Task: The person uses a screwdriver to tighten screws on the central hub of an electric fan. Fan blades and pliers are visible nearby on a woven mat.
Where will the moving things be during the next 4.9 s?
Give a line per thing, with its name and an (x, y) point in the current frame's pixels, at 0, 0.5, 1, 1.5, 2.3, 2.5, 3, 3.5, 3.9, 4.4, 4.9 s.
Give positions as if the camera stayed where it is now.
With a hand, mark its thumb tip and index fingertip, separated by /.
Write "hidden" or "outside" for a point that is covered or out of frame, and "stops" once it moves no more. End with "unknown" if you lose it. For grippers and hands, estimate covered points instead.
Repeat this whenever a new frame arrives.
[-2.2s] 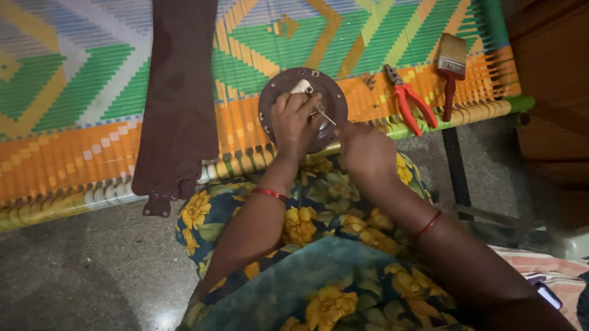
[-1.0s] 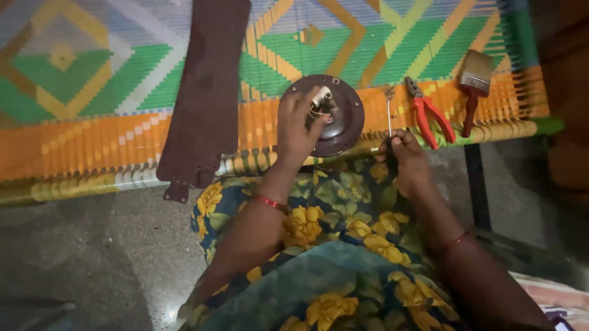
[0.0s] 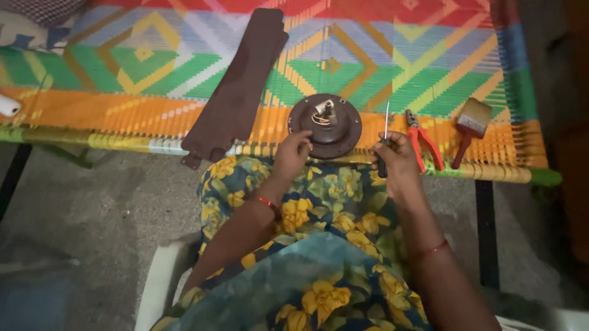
black-handled screwdriver: (385, 140) (391, 134) (377, 157) (364, 138) (364, 127) (358, 127) (361, 123) (362, 145) (352, 144) stops
left hand: (309, 143)/(310, 131) (311, 157)/(315, 149) (321, 150)/(323, 140) (332, 138)/(332, 134) (330, 126)/(332, 124) (325, 128)/(329, 118) (313, 128)/(314, 114) (329, 139)/(328, 108) (329, 131)/(332, 114) stops
right hand: (379, 142)/(382, 135) (385, 135)/(386, 132) (366, 162)/(366, 150) (350, 143)/(350, 133) (346, 130)/(346, 122) (344, 131)/(346, 121) (352, 136)/(358, 112) (365, 156)/(365, 141) (359, 158)/(357, 145) (357, 158)/(354, 144) (355, 161)/(351, 143)

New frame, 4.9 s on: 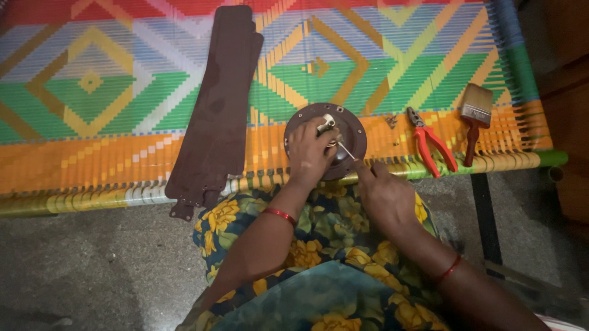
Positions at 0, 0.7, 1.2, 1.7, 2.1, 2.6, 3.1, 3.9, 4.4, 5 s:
right hand: (362, 182)/(358, 162) (370, 181)/(362, 166) (364, 169)/(365, 162) (362, 164)/(360, 156) (367, 172)/(368, 159) (369, 177)/(366, 164) (368, 177)/(365, 164) stops

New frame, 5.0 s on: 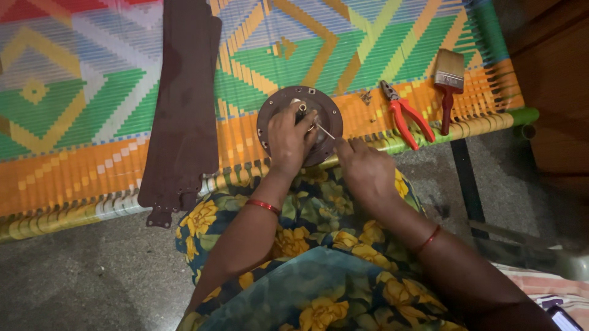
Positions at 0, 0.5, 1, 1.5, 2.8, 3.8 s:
black-handled screwdriver: (338, 143) (341, 142) (342, 136) (343, 135) (332, 140) (386, 138)
right hand: (344, 153)/(343, 147) (341, 150)/(346, 139) (350, 152)/(353, 137) (358, 147)/(364, 135) (341, 157)/(338, 149) (396, 127)/(420, 106)

